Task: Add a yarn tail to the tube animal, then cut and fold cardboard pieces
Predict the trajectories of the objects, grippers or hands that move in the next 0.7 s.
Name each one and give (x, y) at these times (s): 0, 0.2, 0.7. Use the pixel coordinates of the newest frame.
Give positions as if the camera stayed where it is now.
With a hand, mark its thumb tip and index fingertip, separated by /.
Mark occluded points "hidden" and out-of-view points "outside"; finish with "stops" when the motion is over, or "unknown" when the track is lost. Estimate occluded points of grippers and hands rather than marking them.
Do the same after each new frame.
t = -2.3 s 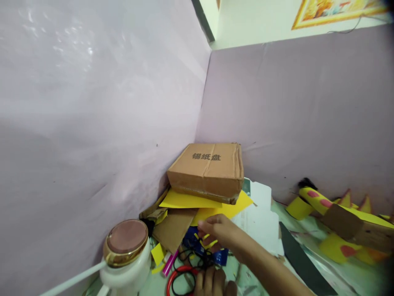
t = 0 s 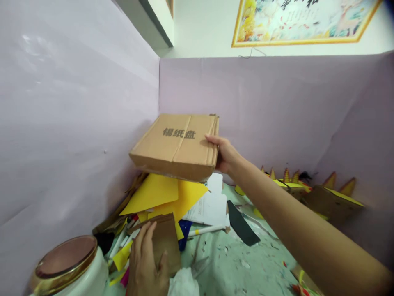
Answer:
brown cardboard box with printed characters: (176, 146) (195, 122) (251, 117)
left hand: (161, 247)/(154, 223) (162, 247)/(158, 224) (161, 251)/(164, 228)
right hand: (204, 138)/(201, 144) (224, 120)/(221, 124) (280, 122)/(274, 123)

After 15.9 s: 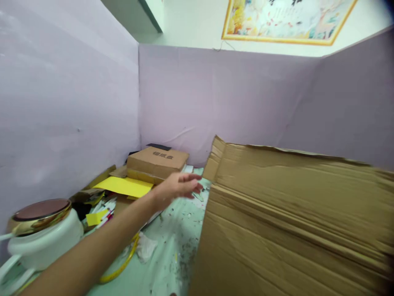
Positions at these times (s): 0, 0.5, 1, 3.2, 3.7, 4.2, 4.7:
large unfolded cardboard sheet: hidden (180, 232) (175, 231) (173, 221) stops
left hand: (196, 181)/(199, 178) (153, 193)/(148, 183) (139, 189)/(136, 182) (127, 186)/(130, 185) (126, 182)/(132, 183) (122, 184)/(127, 182) (123, 183)/(129, 182)

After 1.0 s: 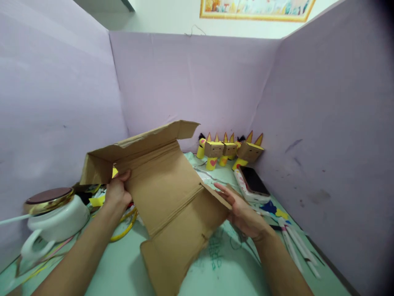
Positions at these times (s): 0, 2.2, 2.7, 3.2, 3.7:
left hand: (132, 172)/(129, 166) (121, 170)/(124, 169) (120, 168)/(125, 167) stops
right hand: (230, 202)/(215, 185) (205, 204)/(205, 198) (206, 206)/(203, 201) (205, 206)/(205, 204) (204, 207)/(204, 204)

